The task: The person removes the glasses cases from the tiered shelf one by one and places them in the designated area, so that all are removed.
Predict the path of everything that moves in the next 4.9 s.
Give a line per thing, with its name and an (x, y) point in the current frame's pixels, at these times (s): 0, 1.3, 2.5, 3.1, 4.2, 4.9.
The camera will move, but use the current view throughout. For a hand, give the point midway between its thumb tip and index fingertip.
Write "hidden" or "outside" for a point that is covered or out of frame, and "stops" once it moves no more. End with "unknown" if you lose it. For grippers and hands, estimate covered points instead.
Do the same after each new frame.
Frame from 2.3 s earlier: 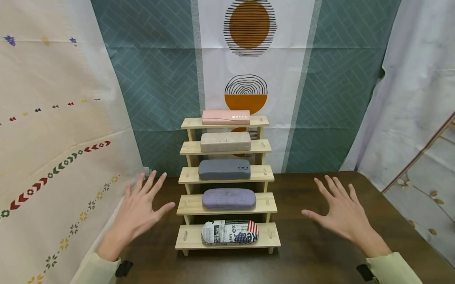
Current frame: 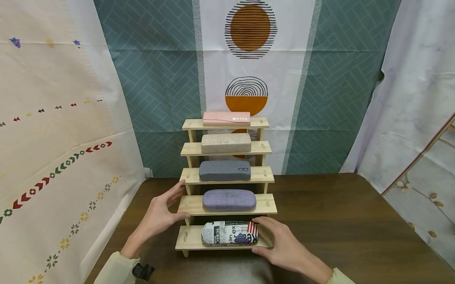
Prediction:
newspaper and flag print glasses case: (230, 233) (230, 233) (232, 233) (232, 234) (238, 238) (257, 232)
right hand: (249, 234) (245, 233) (241, 235) (241, 235) (248, 236) (268, 229)

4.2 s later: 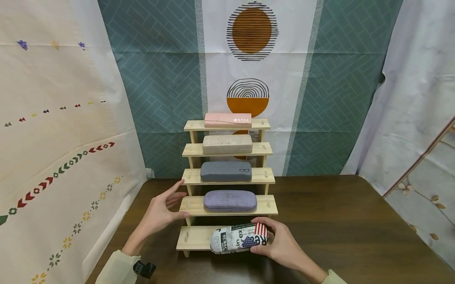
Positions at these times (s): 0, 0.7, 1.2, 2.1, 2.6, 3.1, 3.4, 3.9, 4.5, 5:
newspaper and flag print glasses case: (239, 238) (258, 232) (286, 213) (315, 195) (312, 192) (310, 190) (309, 188) (305, 188) stops
right hand: (249, 237) (269, 230) (299, 213) (327, 195) (323, 191) (320, 188) (318, 186) (314, 186) (311, 188) (311, 190)

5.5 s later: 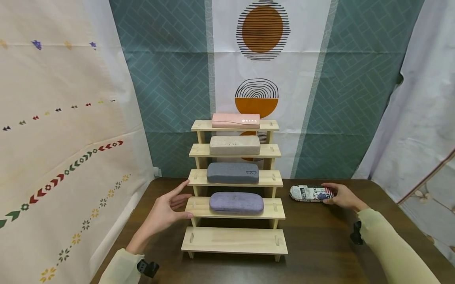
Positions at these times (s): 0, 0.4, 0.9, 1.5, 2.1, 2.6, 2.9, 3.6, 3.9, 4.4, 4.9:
right hand: (321, 195) (322, 195) (323, 195) (323, 195) (323, 194) (313, 198) (306, 201) (280, 209) (268, 209) (255, 204) (248, 204)

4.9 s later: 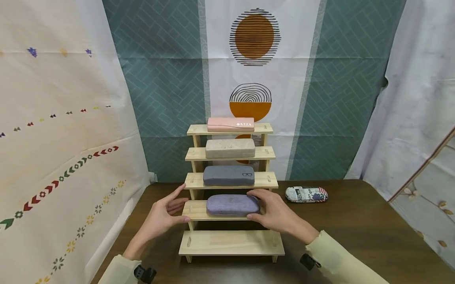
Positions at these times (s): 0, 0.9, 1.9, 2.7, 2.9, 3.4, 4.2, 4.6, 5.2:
purple glasses case: (233, 205) (235, 205) (239, 207) (238, 207) (237, 206) (237, 209) (251, 209) (261, 209) (285, 207)
right hand: (245, 206) (246, 206) (246, 208) (246, 207) (245, 207) (246, 208) (262, 208) (272, 208) (297, 206)

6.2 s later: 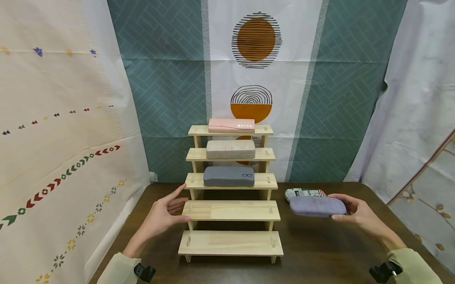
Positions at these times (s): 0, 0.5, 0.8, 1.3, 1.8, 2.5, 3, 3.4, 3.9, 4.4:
purple glasses case: (318, 207) (317, 207) (316, 208) (313, 210) (313, 208) (315, 209) (314, 209) (307, 211) stops

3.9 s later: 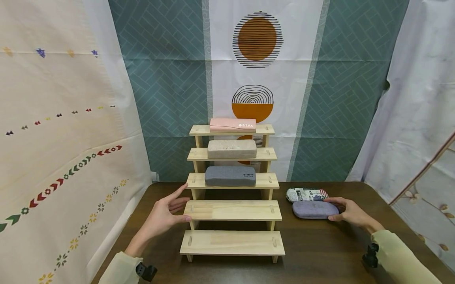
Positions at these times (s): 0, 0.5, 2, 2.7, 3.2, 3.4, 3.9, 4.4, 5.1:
right hand: (325, 210) (326, 209) (322, 198) (283, 183) (263, 177) (258, 177) (250, 177) (242, 176) (238, 175)

